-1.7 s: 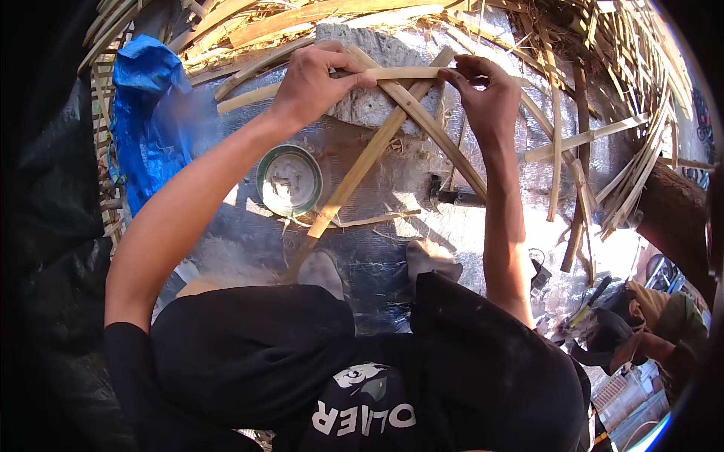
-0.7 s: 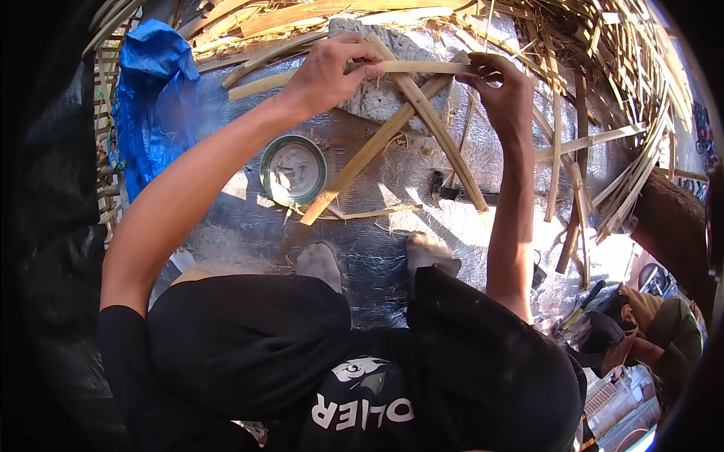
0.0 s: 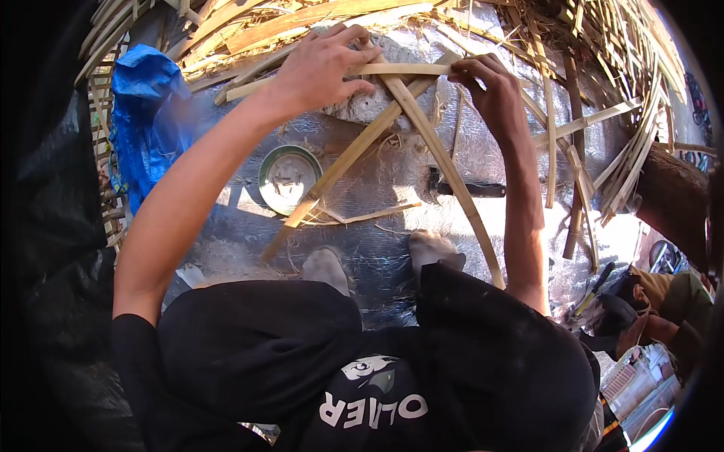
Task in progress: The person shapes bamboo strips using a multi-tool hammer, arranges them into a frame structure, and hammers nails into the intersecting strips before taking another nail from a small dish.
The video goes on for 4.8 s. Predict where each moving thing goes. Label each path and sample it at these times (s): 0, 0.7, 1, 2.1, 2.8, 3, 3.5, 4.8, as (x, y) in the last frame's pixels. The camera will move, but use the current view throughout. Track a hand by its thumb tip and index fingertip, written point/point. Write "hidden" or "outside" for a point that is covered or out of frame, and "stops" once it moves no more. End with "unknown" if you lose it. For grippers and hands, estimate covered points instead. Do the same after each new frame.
pale curved bamboo strip: (380, 69) (387, 68) (392, 64) (379, 63) (378, 62) (392, 64) (408, 67) (399, 75)
wide tan bamboo strip: (358, 149) (356, 151) (357, 149) (350, 156) (346, 160) (351, 155) (363, 142) (359, 159)
left hand: (370, 86)/(379, 49) (375, 74)/(376, 60) (379, 71)/(380, 54) (365, 67)/(369, 57) (365, 72)/(366, 56) (384, 71)/(367, 58) (381, 64)/(399, 68) (379, 79)/(393, 74)
right hand: (455, 77)/(455, 64) (462, 80)/(462, 73) (466, 85)/(467, 77) stops

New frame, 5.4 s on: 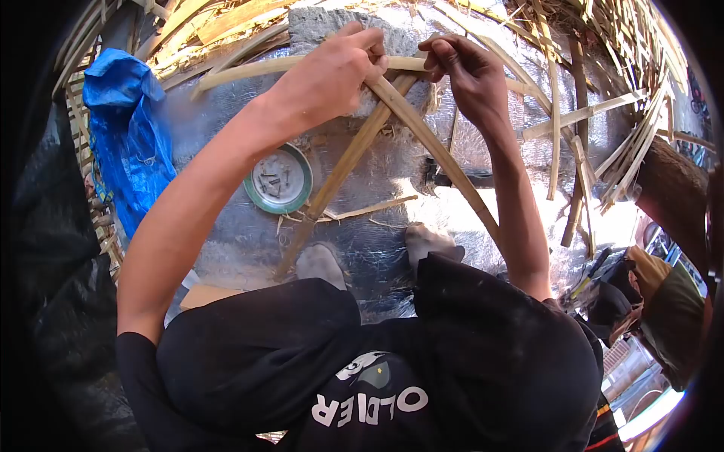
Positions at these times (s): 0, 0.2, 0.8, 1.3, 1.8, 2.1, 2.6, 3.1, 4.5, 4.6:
pale curved bamboo strip: (393, 63) (385, 63) (378, 68) (398, 66) (399, 66) (400, 67) (400, 67) (405, 67) (366, 69) (365, 70)
wide tan bamboo strip: (351, 156) (349, 158) (343, 171) (341, 171) (342, 170) stops
left hand: (364, 71)/(383, 67) (363, 68)/(376, 58) (379, 80)/(370, 71) (394, 63)/(358, 64) (397, 68)/(368, 59) (393, 71)/(369, 61) (395, 67)/(363, 58) (405, 69)/(403, 53) (408, 69)/(415, 58) (412, 69)/(414, 56)
right hand: (435, 44)/(418, 45) (434, 40)/(417, 43) (432, 35)/(417, 39) (422, 54)/(416, 56) (423, 53)/(416, 53) (431, 52)/(420, 54) (425, 54)/(418, 53) stops

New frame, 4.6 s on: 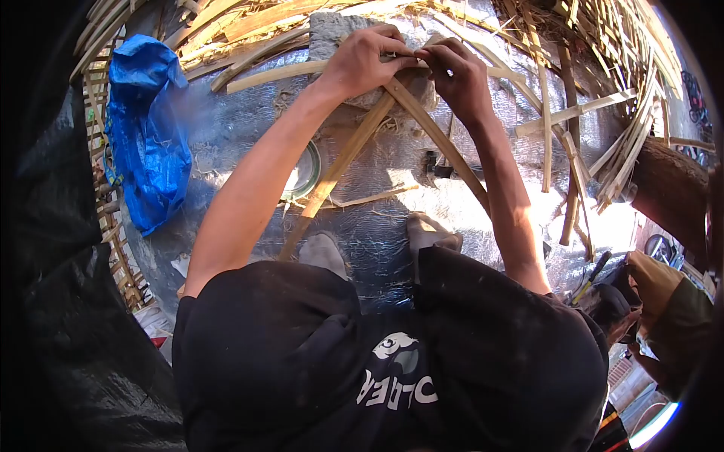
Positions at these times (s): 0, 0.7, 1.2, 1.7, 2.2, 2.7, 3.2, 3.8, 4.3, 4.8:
black multi-tool hammer: (454, 172) (454, 172) (454, 172) (454, 172) (454, 172) (454, 172) (454, 172) (478, 160) (454, 64) (456, 66)
left hand: (413, 65)/(414, 55) (418, 64)/(415, 53) (417, 62)/(414, 51) (414, 60)/(412, 51) (420, 65)/(430, 48) (420, 55)/(423, 48) (420, 53)/(422, 47) (412, 49)/(417, 43) (414, 50)/(414, 44) (408, 50)/(409, 45)
right hand: (425, 55)/(420, 50) (424, 55)/(422, 48) (424, 56)/(421, 50) (425, 58)/(424, 50) (426, 64)/(419, 50) (421, 63)/(422, 52) (476, 158)/(478, 140) (483, 171)/(486, 154) (440, 72)/(451, 57) (441, 70)/(455, 61)

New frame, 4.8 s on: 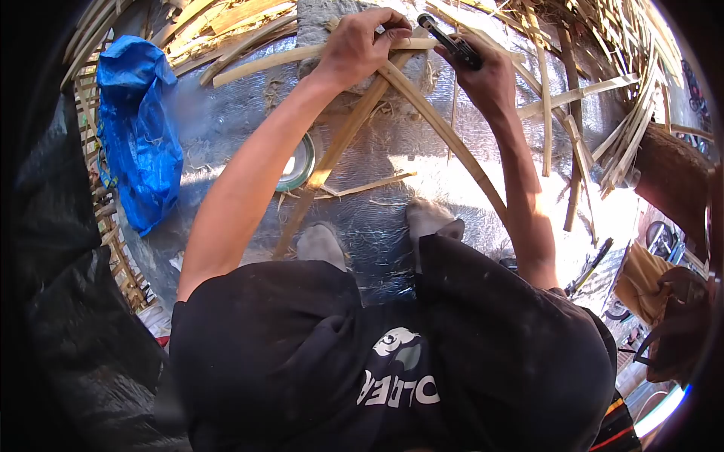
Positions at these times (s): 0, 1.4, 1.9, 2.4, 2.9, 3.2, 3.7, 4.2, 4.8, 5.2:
pale curved bamboo strip: (368, 45) (361, 44) (359, 46) (358, 45) (357, 44) (355, 44) (358, 45) (359, 44) (353, 46) (352, 45)
black multi-tool hammer: (452, 45) (458, 44) (469, 54) (463, 48) (463, 43) (437, 55) (439, 54) (448, 51) (441, 44) (439, 44)
left hand: (401, 31)/(402, 26) (414, 39)/(412, 29) (410, 40)/(411, 31) (410, 38)/(411, 30) (409, 42)/(411, 31) (416, 43)/(413, 32) (411, 43)/(414, 33) (415, 50)/(415, 34) stops
right hand: (437, 51)/(451, 42) (437, 53)/(449, 48) (449, 63)/(455, 71) (448, 60)/(452, 80) (464, 49)/(459, 72) (432, 62)/(446, 82) (433, 59)/(451, 86) (442, 58)/(447, 83) (436, 55)/(449, 81) (435, 59)/(441, 71)

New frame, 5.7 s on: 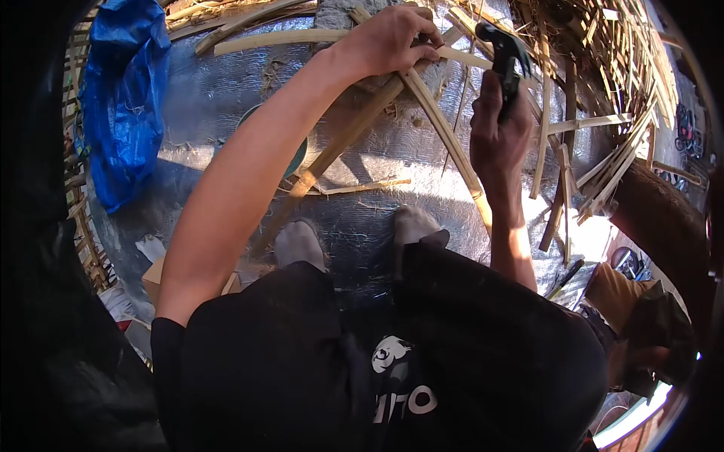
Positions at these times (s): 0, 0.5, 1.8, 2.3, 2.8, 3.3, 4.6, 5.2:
pale curved bamboo strip: (373, 38) (372, 38) (390, 41) (380, 40) (375, 40) (366, 34) (345, 30) (346, 30)
wide tan bamboo strip: (346, 136) (346, 136) (345, 128) (345, 130) (347, 131) (349, 134) (365, 126) (364, 128)
black multi-tool hammer: (506, 66) (471, 64) (503, 88) (531, 75) (490, 67) (478, 60) (498, 62) (465, 69)
left hand: (439, 58)/(438, 43) (436, 55)/(434, 47) (431, 58)/(438, 46) (424, 50)/(429, 42) (423, 52)/(425, 46) stops
right hand: (487, 75)/(482, 91) (473, 65)/(475, 80) (490, 90)/(483, 110) (513, 80)/(498, 98) (483, 66)/(481, 96) (471, 52)/(479, 86) (508, 50)/(489, 90) (465, 62)/(467, 95)

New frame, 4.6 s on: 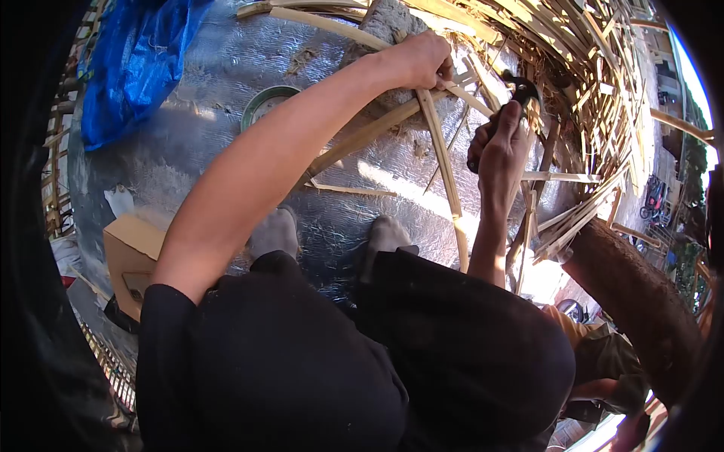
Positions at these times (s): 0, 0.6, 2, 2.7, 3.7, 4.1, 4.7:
pale curved bamboo strip: (382, 45) (384, 46) (376, 42) (407, 55) stops
arched tan bamboo strip: (441, 150) (442, 154) (441, 151) (432, 120) stops
black multi-tool hammer: (507, 111) (476, 109) (490, 109) (464, 178) (380, 203) (378, 201) (377, 198)
left hand: (440, 86)/(443, 78) (440, 85)/(444, 77) (433, 83)/(444, 71) (319, 132)/(313, 108) (253, 125)/(258, 116) (261, 126)/(262, 124) (248, 134)/(251, 121)
right hand: (518, 103)/(492, 130) (478, 103)/(470, 130) (488, 106)/(471, 127) (467, 192)/(443, 195) (362, 211)/(371, 222) stops

